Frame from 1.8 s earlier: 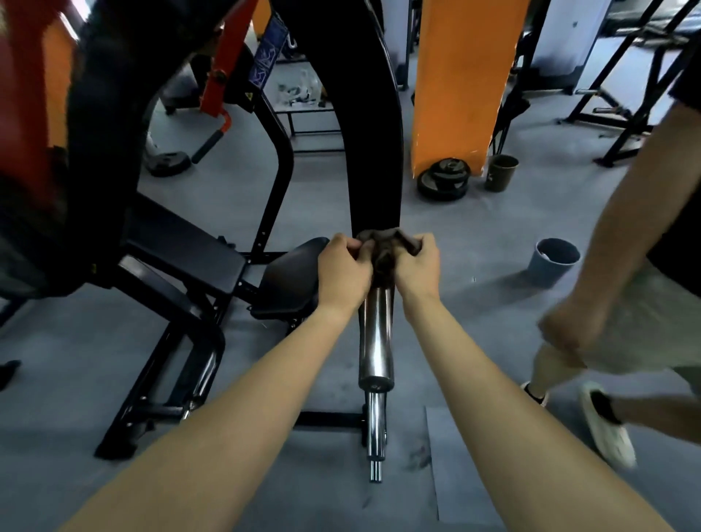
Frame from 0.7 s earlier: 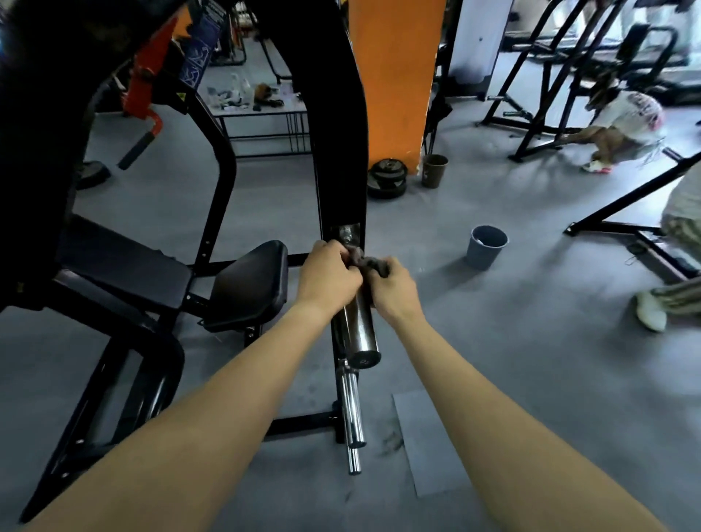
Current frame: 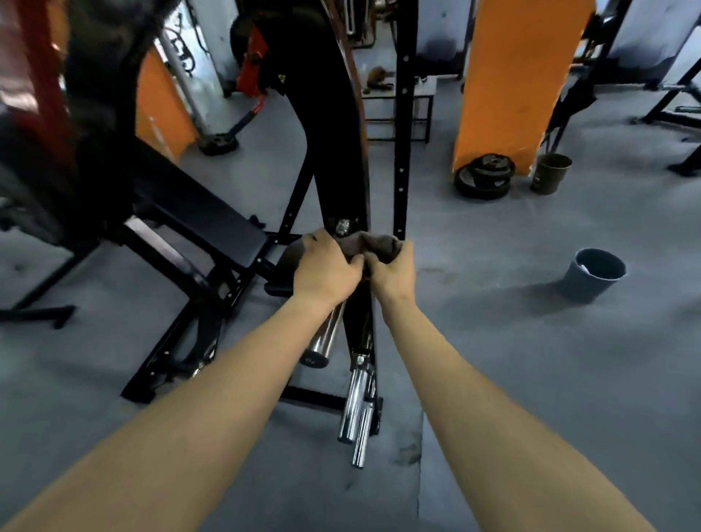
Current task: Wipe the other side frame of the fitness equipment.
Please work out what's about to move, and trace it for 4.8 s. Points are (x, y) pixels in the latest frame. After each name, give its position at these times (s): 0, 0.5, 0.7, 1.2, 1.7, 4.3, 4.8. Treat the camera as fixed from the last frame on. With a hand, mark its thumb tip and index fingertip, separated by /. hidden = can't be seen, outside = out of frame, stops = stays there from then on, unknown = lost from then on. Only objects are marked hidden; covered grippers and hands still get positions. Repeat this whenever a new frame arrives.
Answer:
brown cleaning rag: (367, 246) (363, 254) (363, 275) (362, 270) (360, 312) (373, 291) (374, 278)
left hand: (362, 258)/(329, 242) (352, 262)/(330, 259) (355, 282)/(332, 262) (356, 279)/(332, 261) (345, 262)/(334, 259) (364, 298)/(368, 302) (366, 295)/(364, 295)
right hand: (368, 259)/(382, 250) (358, 265)/(371, 260) (355, 291)/(356, 281) (354, 283)/(359, 279) (362, 313)/(361, 301) (389, 292)/(389, 287) (388, 282)/(388, 276)

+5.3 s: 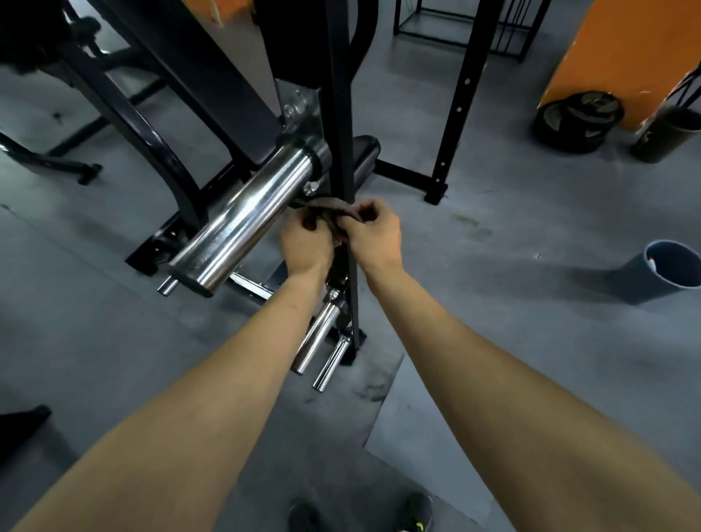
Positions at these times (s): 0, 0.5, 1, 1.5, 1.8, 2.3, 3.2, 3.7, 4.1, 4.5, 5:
brown cleaning rag: (332, 213) (332, 296) (345, 295) (326, 308) (335, 312) (334, 310) (329, 308) (330, 309) (332, 310) (337, 311) (342, 322)
left hand: (320, 230)/(329, 220) (305, 294)/(308, 291) (343, 299)/(330, 288) (309, 309)/(313, 305) (321, 315)/(322, 316) (320, 311)/(322, 310) (334, 318)/(322, 298) (331, 320)/(314, 302) (331, 321)/(314, 307) (328, 320)/(319, 308) (333, 331)/(324, 313)
right hand: (340, 224)/(346, 218) (346, 294)/(351, 296) (353, 303)/(357, 311) (335, 312)/(337, 315) (352, 323)/(349, 323) (359, 323)/(354, 322) (335, 307)/(339, 314) (342, 317)/(347, 313) (343, 318)/(344, 311) (347, 315)/(346, 312) (353, 326)/(352, 329)

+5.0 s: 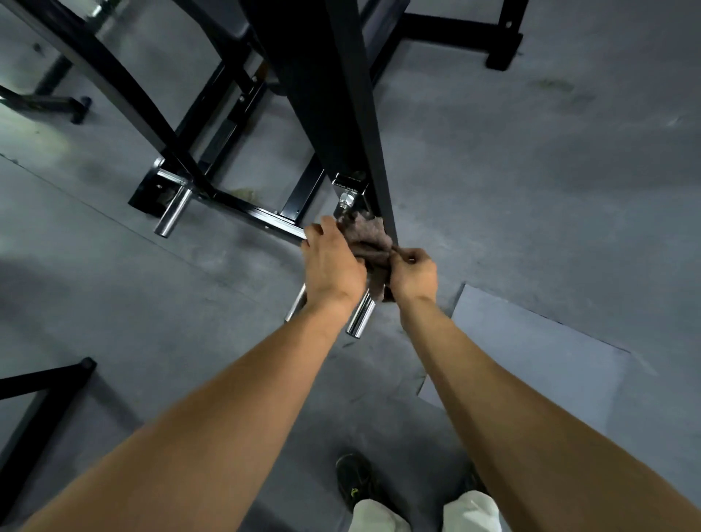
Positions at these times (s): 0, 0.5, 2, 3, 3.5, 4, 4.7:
brown cleaning rag: (369, 245) (433, 306) (387, 273) (385, 286) (386, 284) (386, 275) (383, 279)
left hand: (356, 261)/(338, 233) (381, 292)/(387, 278) (380, 273)/(380, 271) (367, 270)/(370, 271) (375, 281)/(375, 276) (383, 290)/(374, 278) (383, 287)/(376, 282)
right hand: (387, 250)/(387, 255) (430, 292)/(433, 296) (392, 276)/(395, 277) (393, 281)/(392, 279) (394, 285)/(393, 282) (392, 276)/(394, 277) (382, 276)/(385, 277)

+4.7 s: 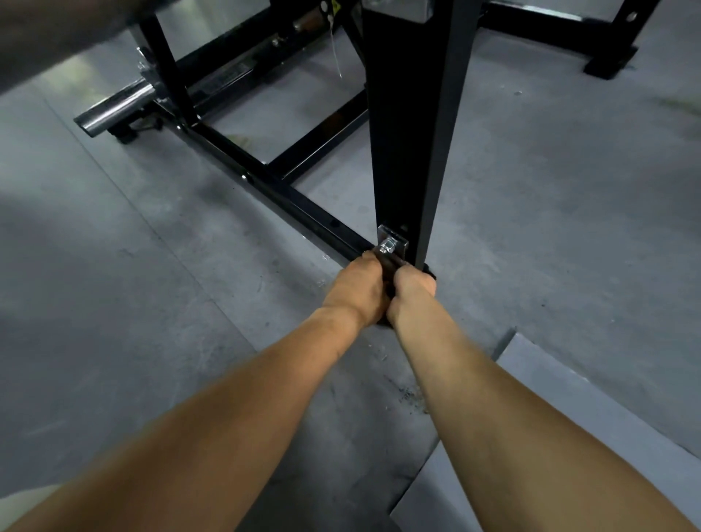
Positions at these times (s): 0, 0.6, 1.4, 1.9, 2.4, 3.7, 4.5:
brown cleaning rag: (389, 269) (388, 271) (417, 296) (407, 303) (417, 309) (438, 277) (422, 300)
left hand: (385, 281)/(375, 270) (388, 274)/(379, 275) (388, 277)/(369, 268) (387, 279)/(367, 263) (384, 285)/(367, 265) (387, 284)/(364, 258) (386, 285)/(364, 256)
right hand: (389, 265)/(393, 265) (387, 274)/(394, 274) (421, 293)/(426, 293) (379, 320)/(375, 296) (395, 323)/(386, 310) (422, 297)/(421, 268) (423, 280)/(416, 273)

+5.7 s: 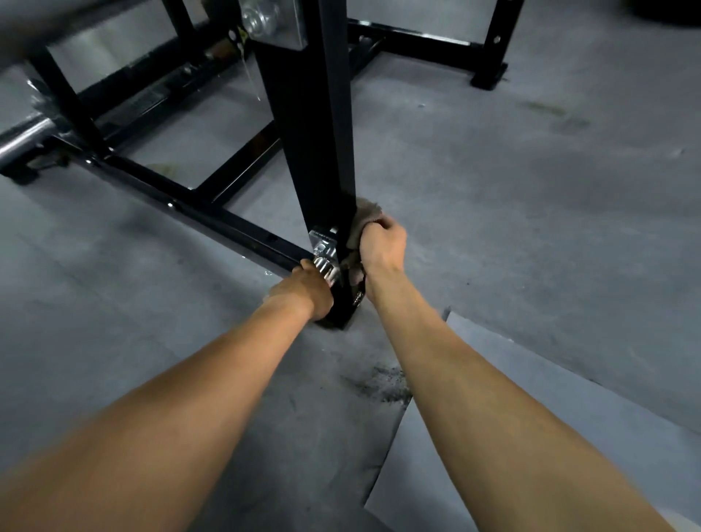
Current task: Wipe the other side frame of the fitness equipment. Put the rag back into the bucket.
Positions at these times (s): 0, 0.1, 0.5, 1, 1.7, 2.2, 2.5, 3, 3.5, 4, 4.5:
brown cleaning rag: (361, 228) (362, 230) (401, 223) (651, 224) hidden hidden hidden hidden hidden outside outside
left hand: (321, 299)/(303, 267) (320, 297)/(297, 262) (402, 274)/(386, 276) (627, 191)/(600, 180) unknown
right hand: (367, 233)/(350, 224) (359, 231)/(346, 237) (414, 228)/(402, 227) (666, 204)/(672, 200) unknown

